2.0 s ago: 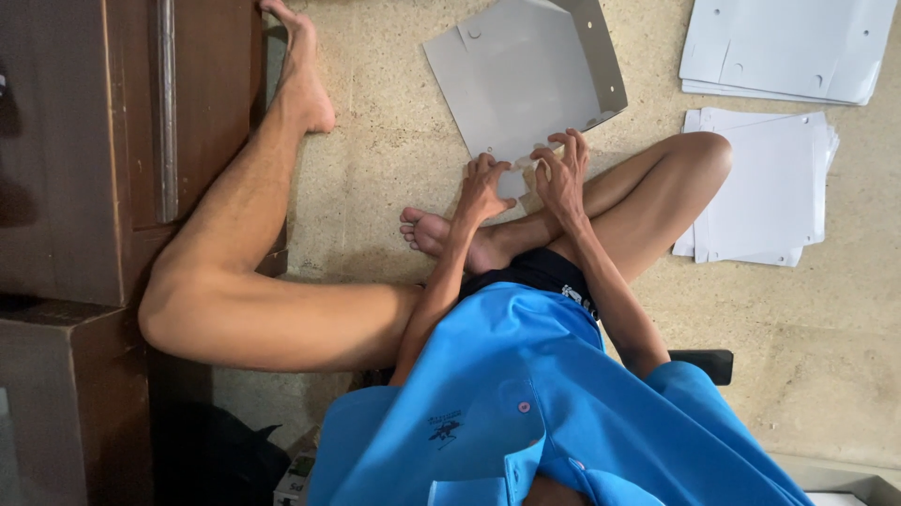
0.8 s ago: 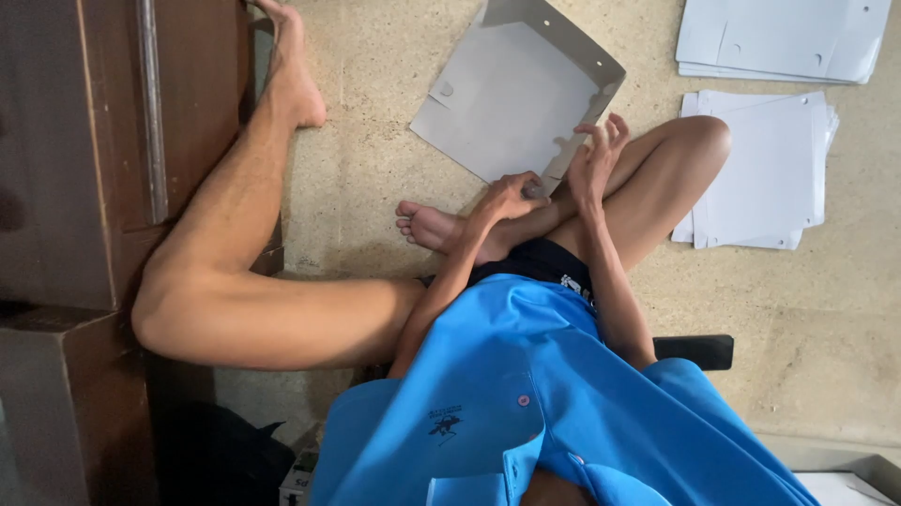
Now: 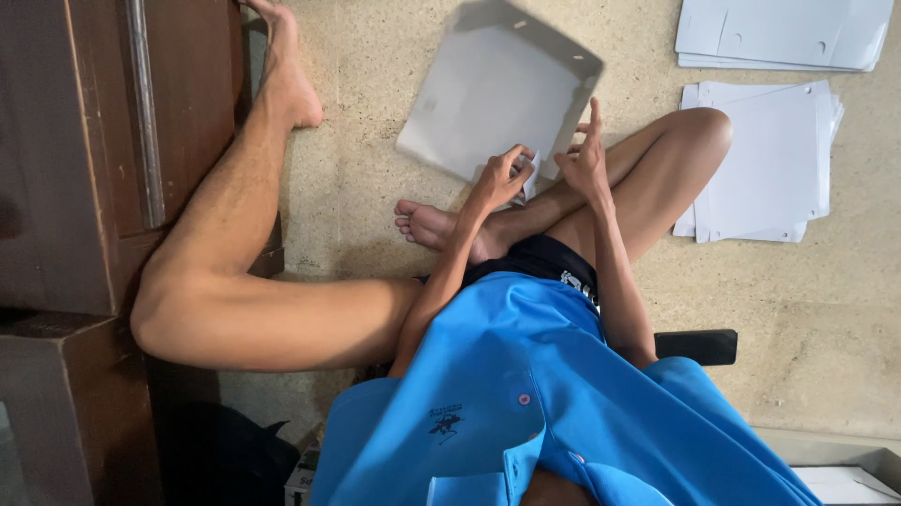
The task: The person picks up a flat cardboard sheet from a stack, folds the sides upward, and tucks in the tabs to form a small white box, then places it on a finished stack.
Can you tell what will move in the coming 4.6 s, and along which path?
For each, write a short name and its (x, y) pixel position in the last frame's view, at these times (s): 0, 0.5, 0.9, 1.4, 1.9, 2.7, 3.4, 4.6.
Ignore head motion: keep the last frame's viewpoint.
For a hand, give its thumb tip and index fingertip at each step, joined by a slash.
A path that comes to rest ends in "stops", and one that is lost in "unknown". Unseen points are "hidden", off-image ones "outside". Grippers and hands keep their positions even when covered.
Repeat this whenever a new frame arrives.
white and grey folding cardboard box: (498, 96) (467, 121) (462, 110) (463, 106) stops
left hand: (534, 168)/(536, 159) (550, 172)/(538, 145) (531, 147)/(519, 141) (532, 138)/(525, 135) (531, 145)/(526, 131) (537, 154)/(534, 136) (534, 151)/(529, 137) (528, 155)/(529, 140)
right hand: (561, 154)/(599, 98) (543, 136)/(552, 126) (537, 148)/(549, 126) (536, 152)/(546, 130) (534, 150)/(547, 132) (537, 144)/(549, 133) (530, 146)/(545, 134) (532, 150)/(545, 138)

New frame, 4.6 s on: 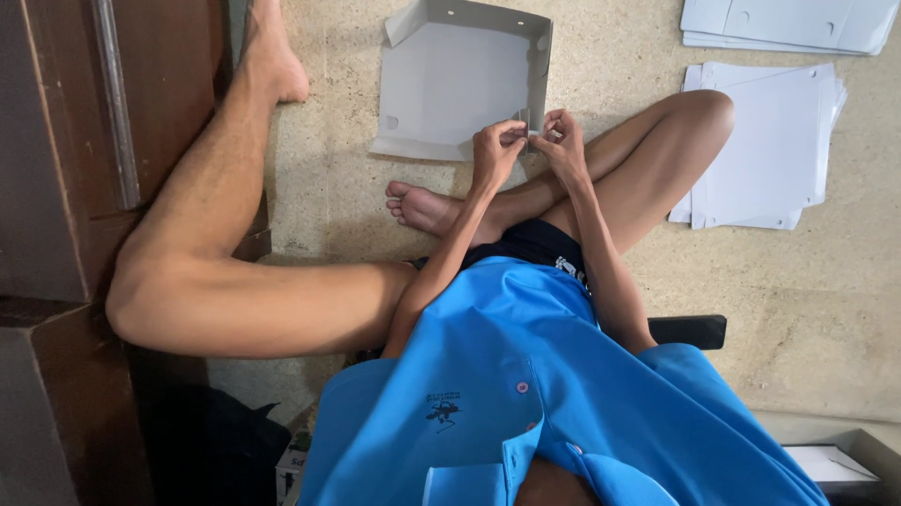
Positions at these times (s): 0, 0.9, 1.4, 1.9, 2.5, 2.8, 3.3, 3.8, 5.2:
white and grey folding cardboard box: (462, 80) (459, 82) (458, 79) (458, 84) (461, 87) (462, 85) (461, 84) (469, 86) (494, 91)
left hand: (525, 139)/(526, 123) (522, 138)/(523, 122) (520, 137)/(523, 118) (524, 139)/(525, 121) (526, 142)/(528, 126) (524, 146)/(529, 127) (521, 147)/(521, 127) (516, 140)/(510, 109) (449, 161)/(412, 130)
right hand: (529, 134)/(543, 122) (526, 140)/(536, 126) (526, 138)/(534, 126) (530, 139)/(532, 129) (529, 137)/(538, 130) (526, 135)/(541, 133) (520, 132)/(539, 124) (533, 130)/(546, 120) (448, 76)/(438, 71)

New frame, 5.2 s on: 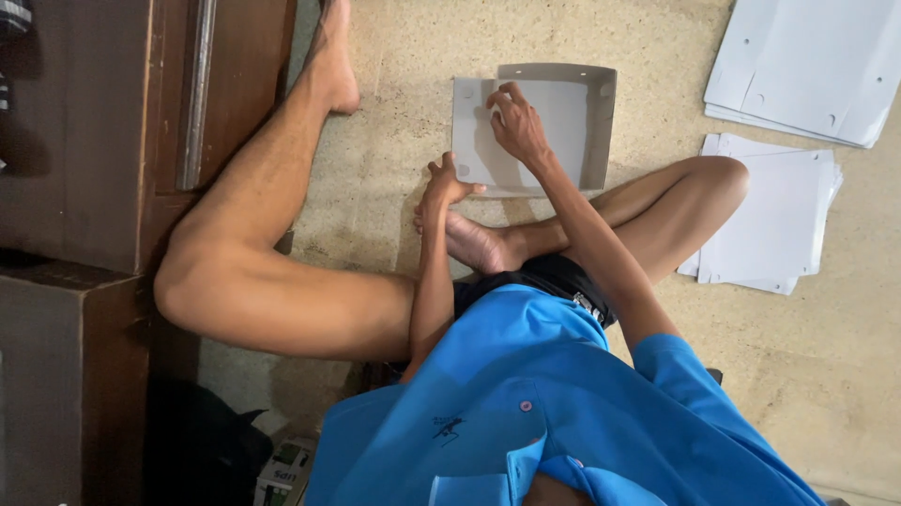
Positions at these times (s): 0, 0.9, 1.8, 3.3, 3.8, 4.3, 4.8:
white and grey folding cardboard box: (538, 131) (542, 131) (567, 129) (564, 130) (564, 130) (567, 133) (571, 124)
left hand: (484, 189)/(452, 156) (500, 165)/(486, 151) (522, 156)/(500, 122) (502, 112)/(499, 118) (500, 112)/(495, 118) (504, 116)/(479, 106) (514, 180)/(503, 166)
right hand: (499, 111)/(490, 106) (499, 115)/(491, 94) (515, 110)/(509, 103) (509, 119)/(505, 102) (512, 113)/(504, 102) (517, 182)/(528, 149) (523, 180)/(529, 179)

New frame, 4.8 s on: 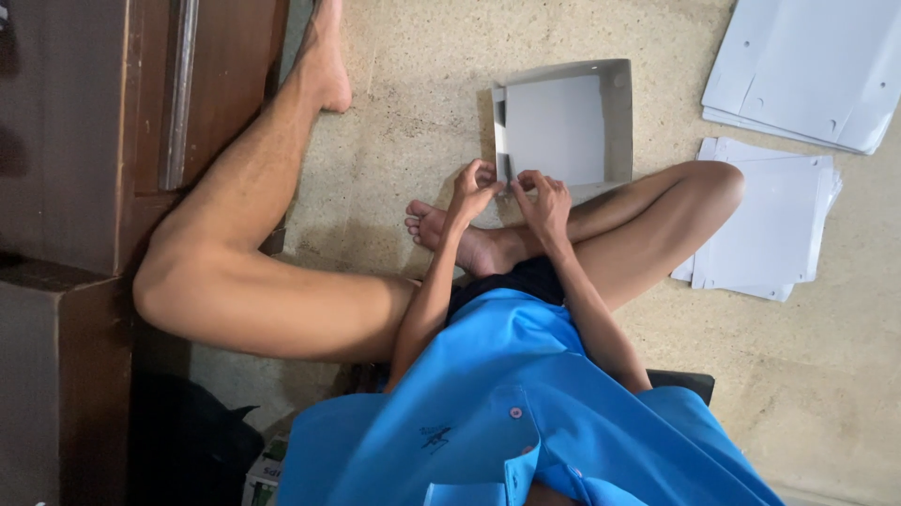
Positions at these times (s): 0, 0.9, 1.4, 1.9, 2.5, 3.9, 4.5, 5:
white and grey folding cardboard box: (563, 126) (570, 116) (572, 117) (574, 116) (581, 113) (597, 111) (590, 106) (591, 104)
left hand: (504, 182)/(495, 166) (506, 163)/(494, 158) (510, 161)/(498, 158) (513, 164)/(502, 159) (487, 146)/(480, 143) (513, 135)/(521, 139) stops
right hand: (512, 182)/(519, 181) (514, 176)/(519, 169) (515, 174)/(519, 167) (515, 176)/(517, 168) (551, 188)/(552, 181) (593, 182)/(593, 172) stops

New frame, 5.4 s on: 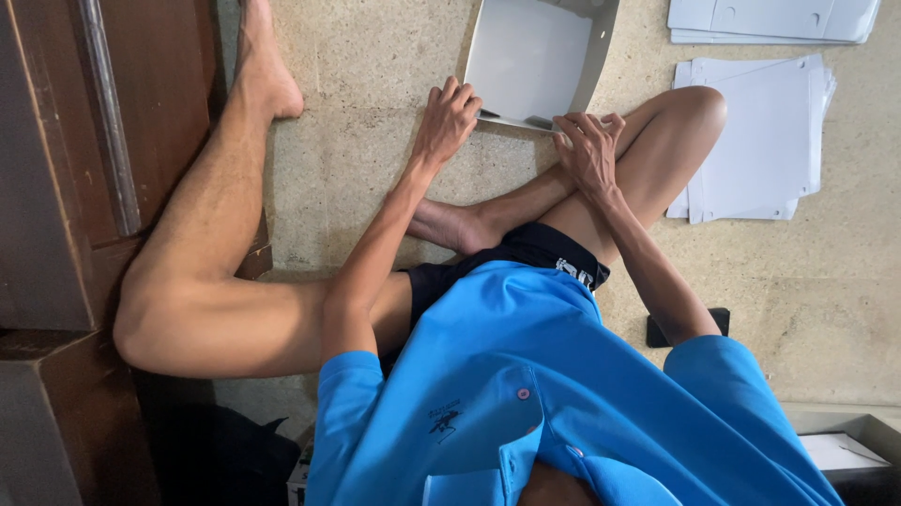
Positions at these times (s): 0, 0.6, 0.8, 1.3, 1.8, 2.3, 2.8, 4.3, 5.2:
left hand: (468, 112)/(474, 103) (468, 108)/(470, 114) (468, 108)/(469, 115) (468, 107)/(468, 117) (466, 106)/(468, 117) (466, 105)/(468, 117) (466, 105)/(469, 117) (463, 102)/(471, 121) (477, 110)/(474, 125)

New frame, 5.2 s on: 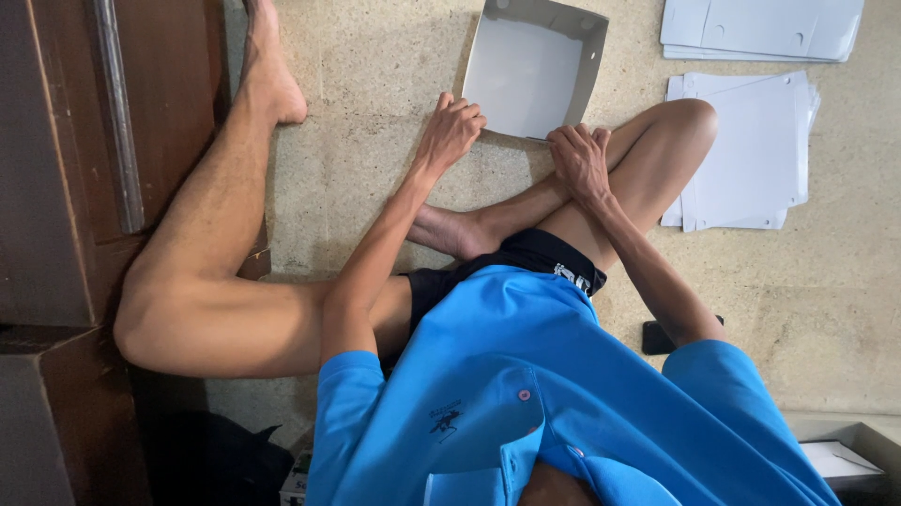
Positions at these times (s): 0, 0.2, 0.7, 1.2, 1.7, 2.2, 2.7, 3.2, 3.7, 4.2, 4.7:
white and grey folding cardboard box: (532, 70) (533, 71) (532, 71) (531, 71) (532, 72) (526, 80) (497, 75) (492, 101) (496, 87) (479, 100) (439, 122)
left hand: (476, 118)/(473, 133) (476, 125)/(479, 130) (476, 125)/(479, 131) (476, 125)/(477, 131) (475, 126)/(479, 128) (483, 141)/(469, 130) (427, 98)/(438, 52) (425, 105)/(380, 61) (437, 112)/(410, 92) (408, 98)/(371, 72) (393, 95)/(344, 65)
right hand: (557, 140)/(548, 140) (553, 141)/(558, 149) (550, 123)/(555, 147) (560, 139)/(558, 148) (553, 139)/(557, 155) (536, 169)/(532, 153) (540, 156)/(540, 130) (558, 126)/(562, 117) (564, 118)/(563, 111) (554, 121)/(558, 116) (553, 116)/(551, 109)

